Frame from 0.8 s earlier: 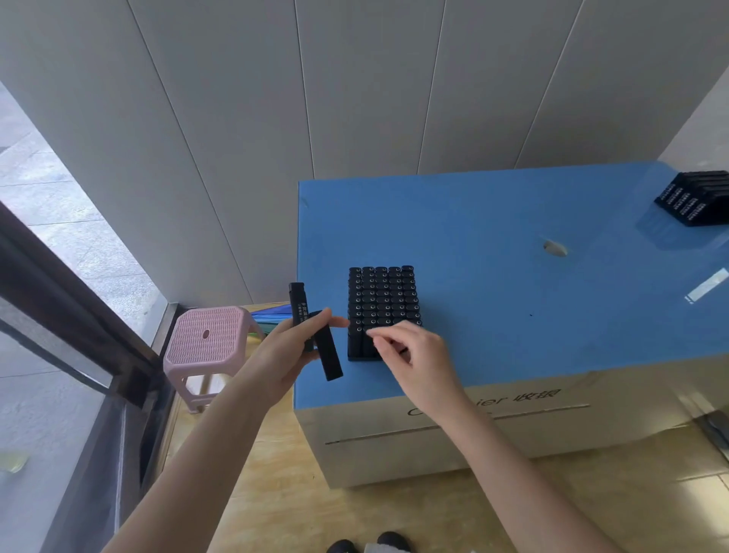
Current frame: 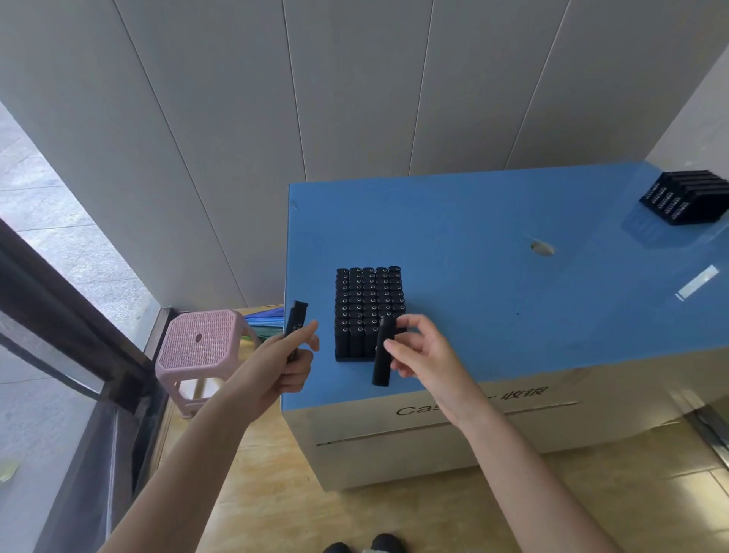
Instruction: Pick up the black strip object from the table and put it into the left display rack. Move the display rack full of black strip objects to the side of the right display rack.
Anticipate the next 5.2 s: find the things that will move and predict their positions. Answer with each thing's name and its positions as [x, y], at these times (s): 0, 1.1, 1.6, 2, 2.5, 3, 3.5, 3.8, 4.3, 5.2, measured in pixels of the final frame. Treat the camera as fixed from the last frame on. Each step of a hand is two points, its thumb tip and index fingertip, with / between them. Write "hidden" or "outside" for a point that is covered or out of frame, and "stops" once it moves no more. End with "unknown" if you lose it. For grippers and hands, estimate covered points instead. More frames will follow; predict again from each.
black strip object: [294, 330] [301, 344] [311, 336] [333, 338] [402, 338] [405, 337] [398, 338] hidden hidden hidden
black display rack of strips: [369, 311] [369, 311] [369, 311] [369, 311] [369, 311] [369, 311] [369, 311] [369, 311] [374, 329] [377, 370]
left hand: [320, 324]/[316, 350] [323, 333]/[322, 353] [320, 316]/[327, 346] [344, 334]/[348, 341] [365, 344]/[362, 356] [324, 339]/[325, 345] [310, 345]/[314, 333] [321, 324]/[333, 313] [336, 350]/[365, 321] [319, 391]/[332, 394]
right hand: [386, 341]/[385, 327] [385, 334]/[384, 325] [389, 337]/[388, 327] [385, 323]/[384, 328] [410, 321]/[418, 313] [409, 332]/[413, 324] [396, 331]/[394, 325] [415, 311]/[415, 303] [417, 327]/[405, 321] [414, 385]/[409, 387]

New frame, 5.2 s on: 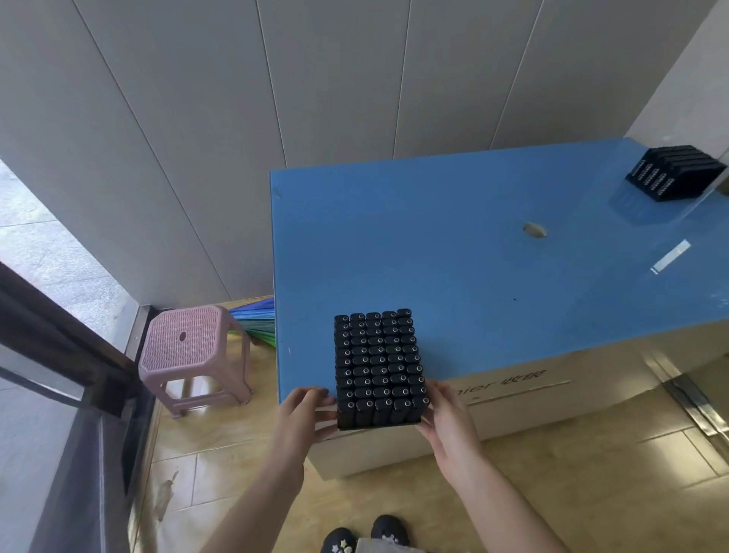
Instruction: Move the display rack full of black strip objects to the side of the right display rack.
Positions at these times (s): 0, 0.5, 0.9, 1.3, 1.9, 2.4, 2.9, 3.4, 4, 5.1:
black display rack of strips: [379, 368] [382, 389] [381, 389] [436, 380] outside outside outside outside outside [728, 199]
left hand: [319, 393]/[333, 395] [326, 388]/[342, 390] [336, 385]/[351, 396] [388, 379]/[405, 403] [687, 368]/[677, 376] outside outside outside [704, 202]/[723, 212] [717, 229]/[688, 197]
right hand: [417, 380]/[412, 382] [406, 395]/[388, 393] [407, 402]/[388, 396] [465, 394]/[445, 384] outside outside outside outside outside outside

